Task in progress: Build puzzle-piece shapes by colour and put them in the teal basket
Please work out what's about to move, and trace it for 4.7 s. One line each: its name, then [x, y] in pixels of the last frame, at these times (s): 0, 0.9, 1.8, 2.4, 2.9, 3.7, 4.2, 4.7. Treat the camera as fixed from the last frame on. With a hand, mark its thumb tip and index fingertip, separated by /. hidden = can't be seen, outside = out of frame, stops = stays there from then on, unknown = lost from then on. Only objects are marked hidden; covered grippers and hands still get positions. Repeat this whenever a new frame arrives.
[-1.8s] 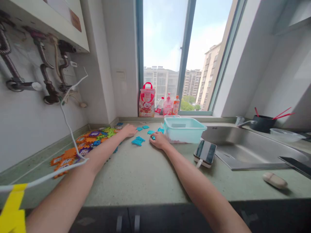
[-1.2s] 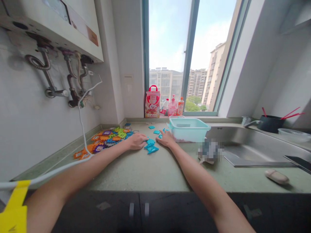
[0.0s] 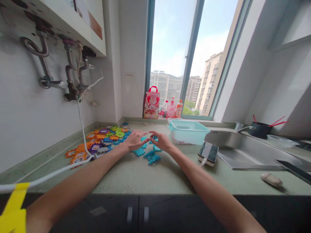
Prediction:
teal square puzzle piece: [157, 148] [157, 148] [157, 148] [157, 148] [157, 148] [157, 148] [161, 147] [154, 135]
left hand: [150, 139]/[149, 136] [145, 140]/[148, 138] [147, 144]/[150, 143] [147, 143]/[150, 141] [146, 146]/[152, 138] [140, 138]/[144, 137] [141, 142]/[142, 139] [142, 134]/[142, 133]
right hand: [152, 139]/[148, 133] [161, 134]/[158, 131] [154, 143]/[152, 144] [153, 144]/[152, 146] [160, 142]/[154, 142] [158, 141]/[156, 139] [163, 149]/[161, 144] [156, 139]/[154, 130]

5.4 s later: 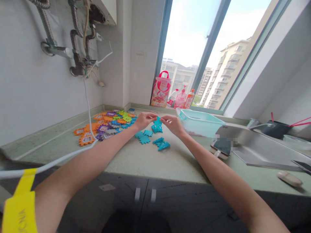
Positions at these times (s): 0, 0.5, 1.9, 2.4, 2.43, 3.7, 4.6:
solid teal puzzle piece: [144, 139] [144, 139] [144, 139] [144, 139] [144, 138] [161, 116] hidden
left hand: [158, 117]/[157, 117] [157, 132]/[154, 125] [137, 137]/[142, 131] [138, 137]/[142, 133] [138, 137]/[142, 132] [159, 115]/[158, 115] [159, 131]/[156, 127]
right hand: [161, 119]/[160, 119] [159, 122]/[159, 123] [161, 120]/[161, 118] [155, 126]/[155, 128] [153, 128]/[154, 130] [161, 120]/[160, 118] [160, 127]/[158, 127]

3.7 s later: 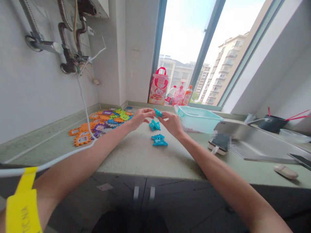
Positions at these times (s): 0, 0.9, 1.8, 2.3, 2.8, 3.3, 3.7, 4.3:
left hand: [156, 113]/[155, 113] [157, 129]/[153, 125] [157, 129]/[154, 126] [154, 132]/[156, 126] [155, 128]/[155, 123] [154, 122]/[153, 119] [153, 125]/[156, 119] [154, 135]/[154, 128]
right hand: [159, 118]/[157, 116] [158, 125]/[156, 125] [156, 127]/[154, 126] [156, 130]/[154, 122] [157, 123]/[157, 116] [162, 118]/[162, 111] [159, 123]/[159, 115] [156, 132]/[154, 122]

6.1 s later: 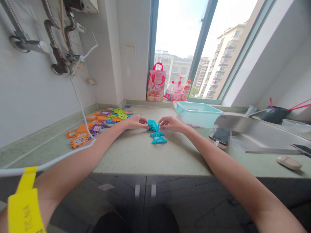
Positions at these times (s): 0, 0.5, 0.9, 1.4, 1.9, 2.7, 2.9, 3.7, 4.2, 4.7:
teal puzzle-piece cube: [153, 125] [154, 123] [153, 124] [154, 124] [154, 124] [153, 125] [153, 125] [155, 123] [188, 98] hidden
left hand: [149, 128]/[148, 126] [151, 128]/[151, 125] [151, 126]/[149, 126] [151, 128]/[151, 124] [151, 129]/[151, 123] [148, 130]/[149, 129] [147, 130]/[149, 129] [146, 126]/[141, 126] stops
right hand: [160, 128]/[159, 125] [157, 128]/[157, 121] [157, 125]/[160, 129] [158, 123]/[158, 125] [158, 124]/[159, 127] [159, 126]/[161, 127] [158, 127]/[157, 128] [156, 127]/[155, 114] [187, 101]/[193, 91] [173, 111]/[171, 103]

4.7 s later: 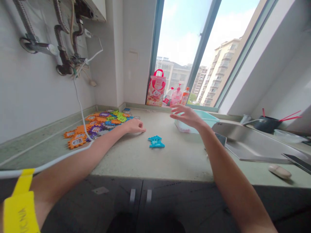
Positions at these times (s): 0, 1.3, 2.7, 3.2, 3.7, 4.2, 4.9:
solid grey puzzle piece: hidden hidden [120, 136] [125, 138] [150, 135] stops
grey toothed puzzle piece: hidden hidden hidden hidden [138, 139] [142, 130] [142, 130]
left hand: [144, 131]/[140, 131] [144, 131]/[140, 131] [108, 143]/[107, 135] [104, 129]/[101, 133] [147, 149]/[146, 131] [109, 129]/[111, 128] [132, 127]/[137, 127]
right hand: [171, 116]/[170, 109] [164, 117]/[165, 120] [140, 141]/[135, 139] [127, 141]/[123, 140] [151, 136]/[149, 134] [149, 130]/[151, 123] [147, 126]/[145, 125]

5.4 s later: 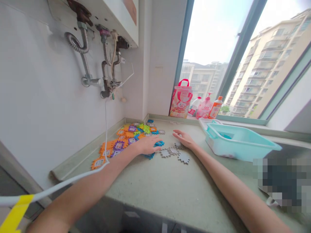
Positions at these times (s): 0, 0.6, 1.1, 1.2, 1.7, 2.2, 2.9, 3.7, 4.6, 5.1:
grey window puzzle piece: [161, 132] [161, 132] [155, 137] [155, 138] [156, 139] hidden hidden hidden hidden hidden
orange puzzle piece: hidden hidden hidden hidden hidden hidden hidden hidden [131, 125] [139, 121]
left hand: [159, 145]/[161, 141] [134, 134]/[137, 132] [129, 126]/[129, 126] [133, 130]/[132, 127] [141, 138]/[135, 135] [148, 137]/[146, 130] [140, 131]/[140, 127] [153, 143]/[159, 132] [142, 132]/[133, 127] [139, 123]/[138, 121]
right hand: [174, 134]/[172, 132] [168, 131]/[166, 131] [155, 138]/[153, 138] [156, 138]/[155, 140] [156, 138]/[156, 140] [157, 133]/[154, 132] [162, 138]/[156, 139] [165, 126]/[160, 126] [158, 138]/[156, 138] [158, 137]/[155, 133]

